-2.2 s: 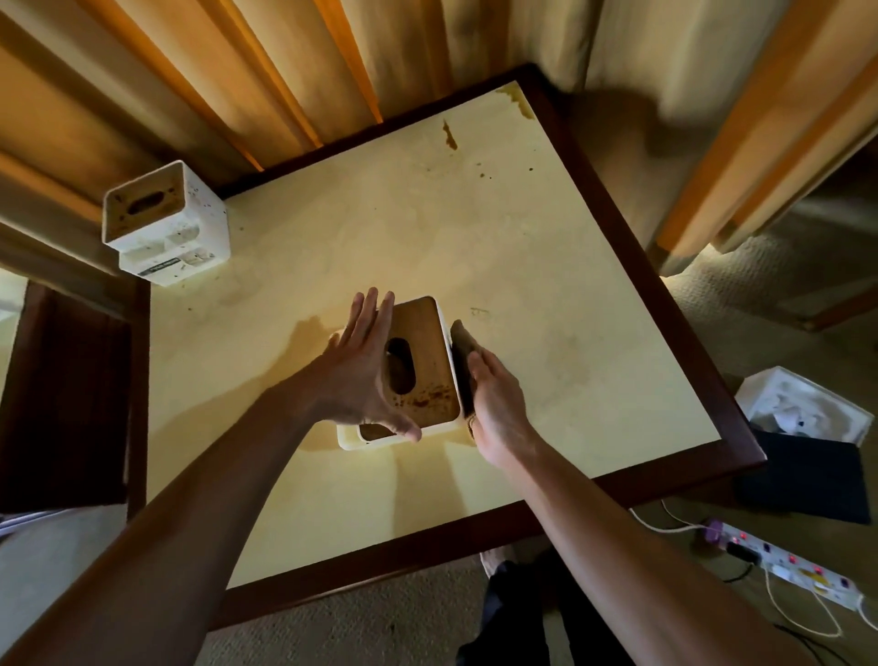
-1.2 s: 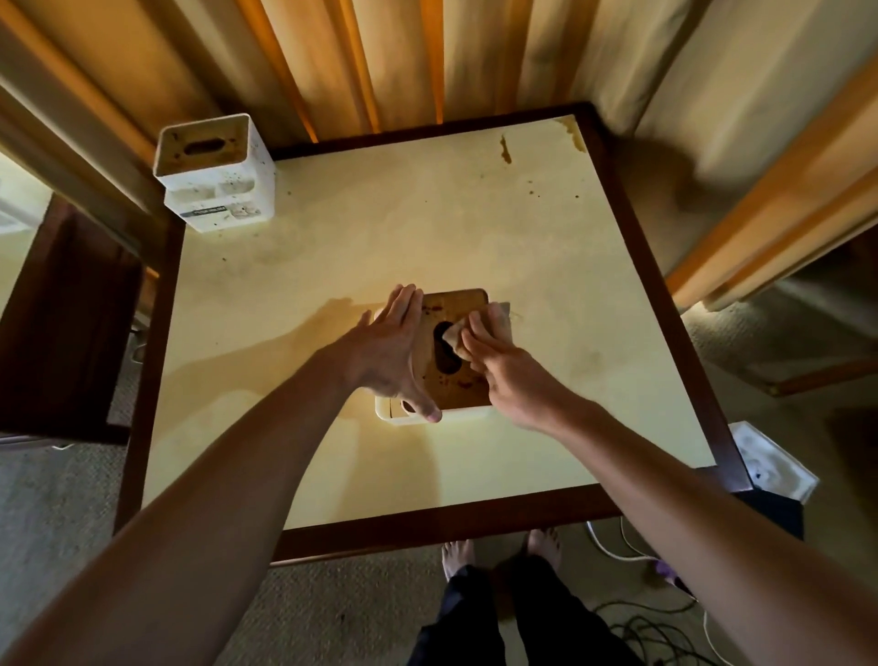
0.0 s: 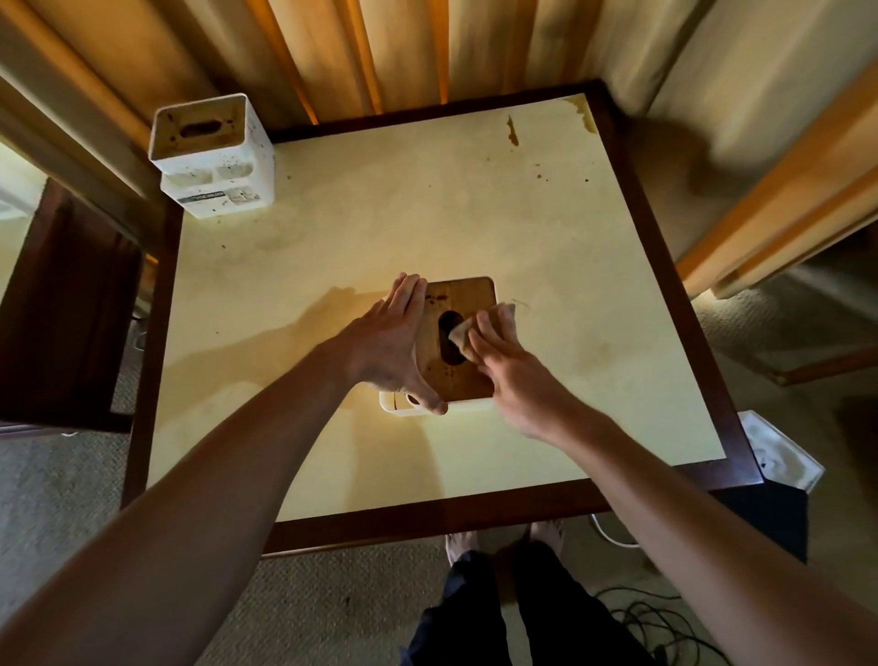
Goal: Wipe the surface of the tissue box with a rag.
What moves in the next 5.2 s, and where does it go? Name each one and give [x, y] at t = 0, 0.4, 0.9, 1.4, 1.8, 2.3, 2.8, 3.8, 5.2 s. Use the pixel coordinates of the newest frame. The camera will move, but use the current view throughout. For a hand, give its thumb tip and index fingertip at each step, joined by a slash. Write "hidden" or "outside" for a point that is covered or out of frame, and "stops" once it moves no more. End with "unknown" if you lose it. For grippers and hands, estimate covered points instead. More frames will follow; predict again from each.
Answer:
brown rag: [481, 330] [494, 368] [479, 303] [522, 346] [556, 338] [519, 295] [501, 307] [501, 308] [500, 324]
left hand: [449, 412]/[421, 274] [449, 413]/[422, 273] [449, 413]/[423, 274] [481, 400]/[417, 276] [519, 350]/[376, 332] [496, 364]/[397, 270] [436, 390]/[429, 271] stops
right hand: [499, 373]/[473, 323] [496, 423]/[477, 360] [494, 339]/[471, 293] [535, 339]/[516, 315] [568, 301]/[561, 285] [532, 288]/[511, 273] [508, 351]/[488, 307] [508, 348]/[489, 300] [483, 360]/[488, 322]

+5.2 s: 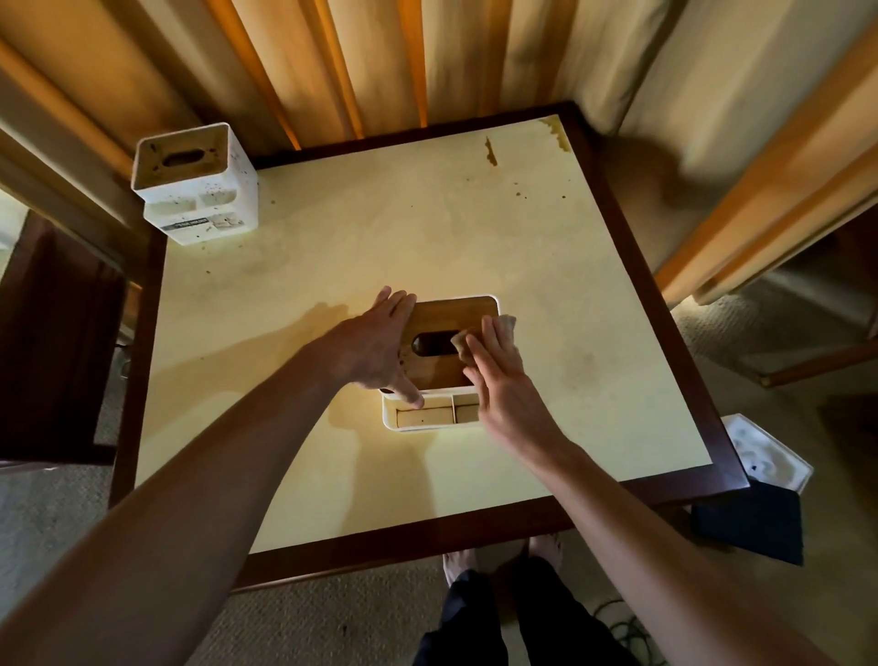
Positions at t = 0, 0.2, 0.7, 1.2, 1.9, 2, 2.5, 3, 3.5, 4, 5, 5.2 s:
brown rag: [484, 339] [483, 331] [479, 349] [524, 306] [465, 306] [465, 315] [461, 334] [467, 370] [459, 325] [466, 350] [462, 326] [468, 361]
left hand: [424, 408]/[412, 290] [425, 407]/[414, 289] [426, 406]/[413, 290] [460, 393]/[365, 326] [429, 388]/[370, 302] [413, 393]/[367, 301] [413, 427]/[393, 292] stops
right hand: [469, 376]/[473, 338] [462, 366]/[465, 324] [472, 380]/[484, 328] [541, 294]/[522, 292] [456, 302]/[440, 302] [442, 317]/[441, 306] [435, 340]/[432, 295] [444, 390]/[439, 344] [435, 330]/[440, 286] [437, 366]/[445, 312] [435, 335]/[442, 289] [435, 379]/[445, 324]

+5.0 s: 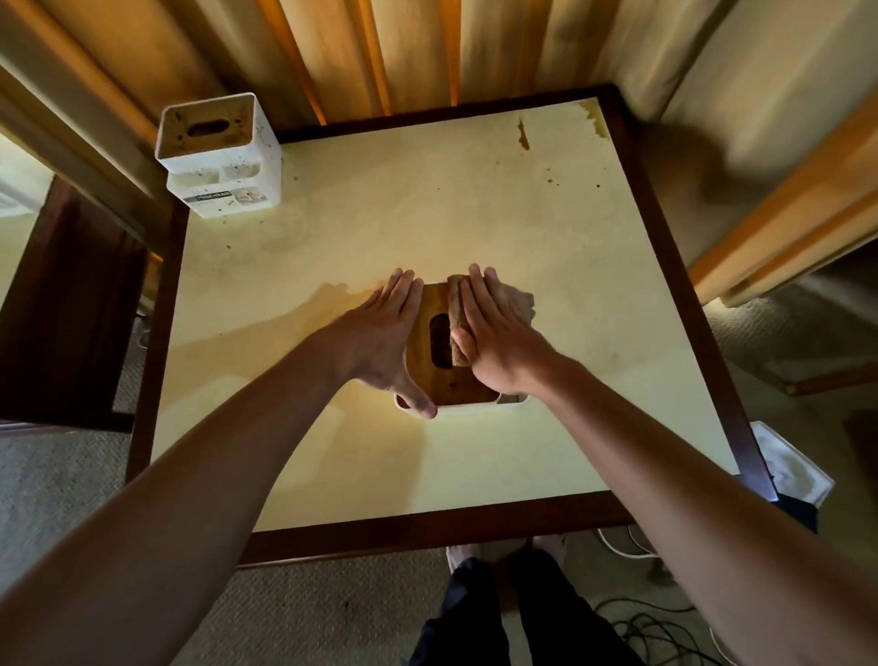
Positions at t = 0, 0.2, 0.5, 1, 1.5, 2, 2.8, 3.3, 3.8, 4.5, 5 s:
white tissue box with wooden lid: [454, 347] [453, 348] [453, 347] [453, 348] [454, 347] [456, 347] [461, 348] [455, 348] [481, 336] [478, 345] [475, 346]
brown rag: [487, 316] [492, 353] [491, 354] [490, 354] [493, 356] [495, 348] [617, 348] [602, 362] [590, 347] [542, 369] [512, 349]
left hand: [439, 417]/[418, 275] [438, 416]/[418, 274] [437, 416]/[418, 275] [435, 417]/[417, 277] [436, 417]/[418, 277] [436, 417]/[419, 276] [551, 405]/[512, 365] [524, 393]/[509, 398] [503, 367]/[483, 383] [452, 355]/[422, 330] [489, 296]/[468, 255]
right hand: [459, 324]/[468, 276] [457, 370]/[469, 313] [455, 373]/[472, 315] [467, 368]/[475, 317] [472, 376]/[471, 321] [471, 362]/[468, 329] [638, 339]/[611, 326] [625, 348]/[604, 337] [612, 335]/[587, 320] [562, 350]/[530, 350] [520, 338]/[512, 308]

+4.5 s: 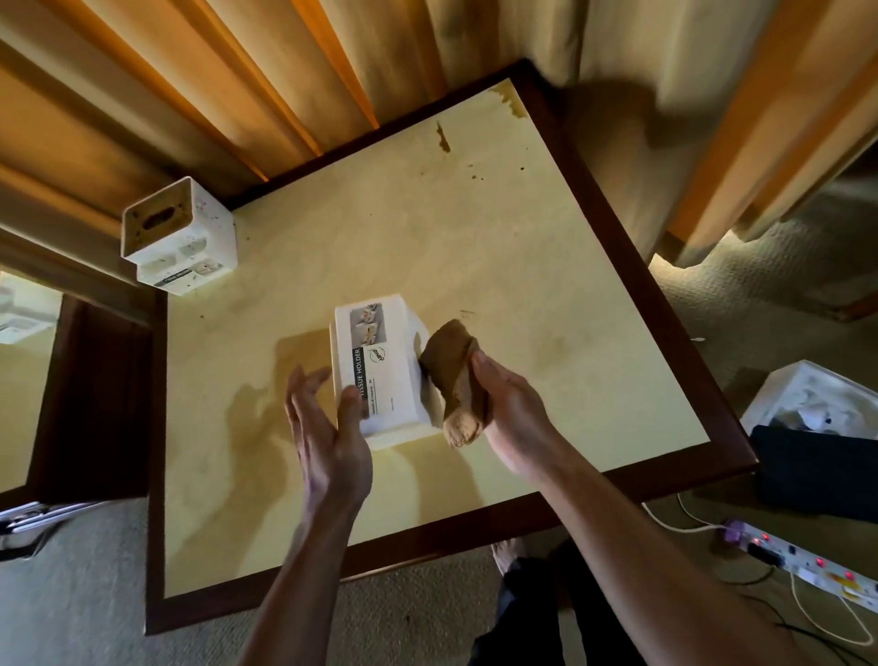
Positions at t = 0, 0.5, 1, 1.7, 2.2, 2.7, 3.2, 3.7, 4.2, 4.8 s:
brown rag: [456, 379] [421, 367] [419, 331] [430, 373] [435, 356] [422, 366] [436, 386] [424, 340] [424, 378] [418, 333]
left hand: [350, 389]/[330, 368] [383, 322]/[368, 284] [381, 320]/[365, 283] [382, 319]/[371, 285] stops
right hand: [472, 356]/[439, 363] [420, 356]/[418, 325] [408, 298]/[394, 280] [417, 352]/[404, 346] [414, 315]/[418, 296] [411, 379]/[400, 338] [417, 363]/[419, 341] [407, 312]/[405, 290] [412, 389]/[404, 346] [406, 320]/[402, 287]

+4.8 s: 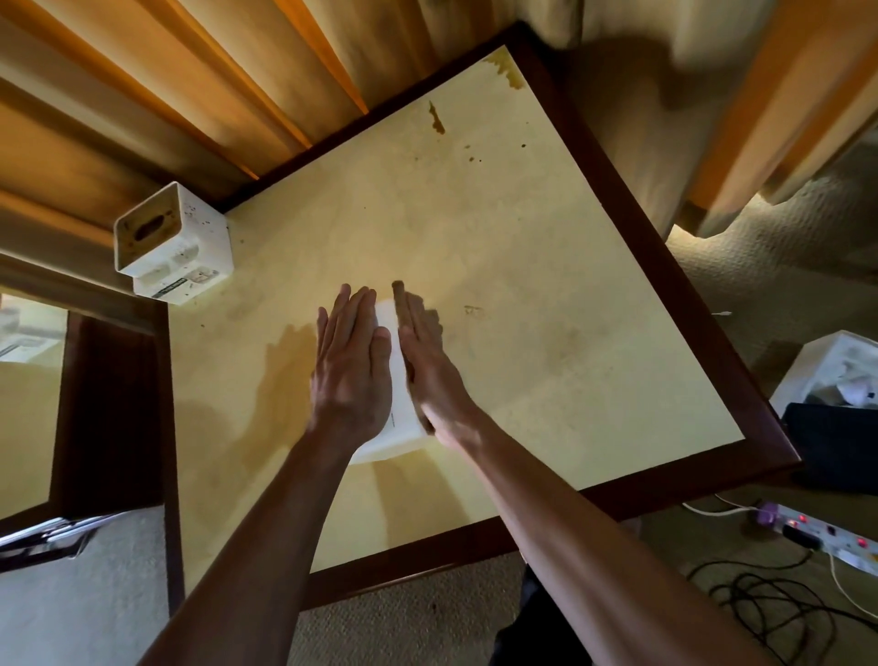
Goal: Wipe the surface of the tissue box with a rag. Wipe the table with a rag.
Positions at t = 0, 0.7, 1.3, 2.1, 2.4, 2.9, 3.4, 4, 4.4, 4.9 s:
brown rag: [417, 338] [442, 368] [485, 318] [485, 157] [478, 57] [486, 12] [500, 75] [491, 80] [417, 132] [473, 115]
left hand: [375, 326]/[364, 290] [384, 326]/[366, 286] [467, 284]/[467, 283] [446, 128]/[449, 123] [439, 38]/[439, 36] [457, 12]/outside [445, 117]/[434, 118] [374, 158]/[360, 142] stops
right hand: [403, 325]/[396, 289] [449, 354]/[422, 344] [483, 311]/[466, 313] [519, 125]/[511, 122] [503, 20]/[499, 24] [537, 10]/[519, 4] [528, 98]/[513, 70] [478, 78]/[488, 50] [403, 142]/[402, 110] [472, 122]/[468, 95]

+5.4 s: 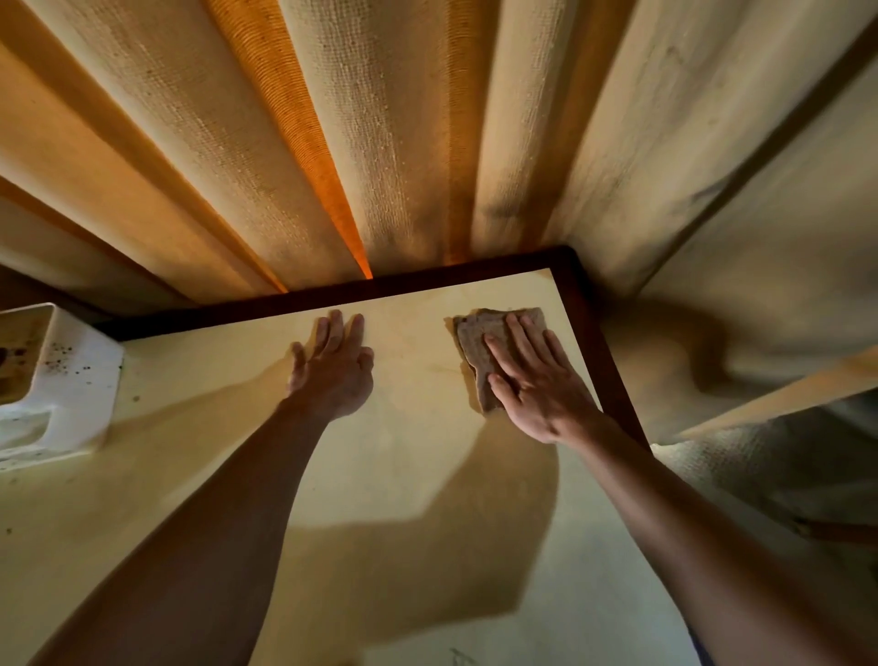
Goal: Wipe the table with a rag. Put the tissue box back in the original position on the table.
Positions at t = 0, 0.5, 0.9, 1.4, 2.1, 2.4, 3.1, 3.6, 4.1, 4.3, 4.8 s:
brown rag: [499, 357] [523, 395] [446, 388] [451, 377] [576, 636] outside outside outside outside stops
left hand: [365, 349]/[357, 313] [365, 347]/[357, 314] [376, 348]/[364, 308] [423, 427]/[436, 403] outside/[526, 611] outside outside outside outside outside outside
right hand: [493, 374]/[490, 326] [505, 412]/[508, 361] [436, 403]/[446, 356] [524, 438]/[488, 413] [680, 665]/[650, 617] outside outside outside outside outside outside

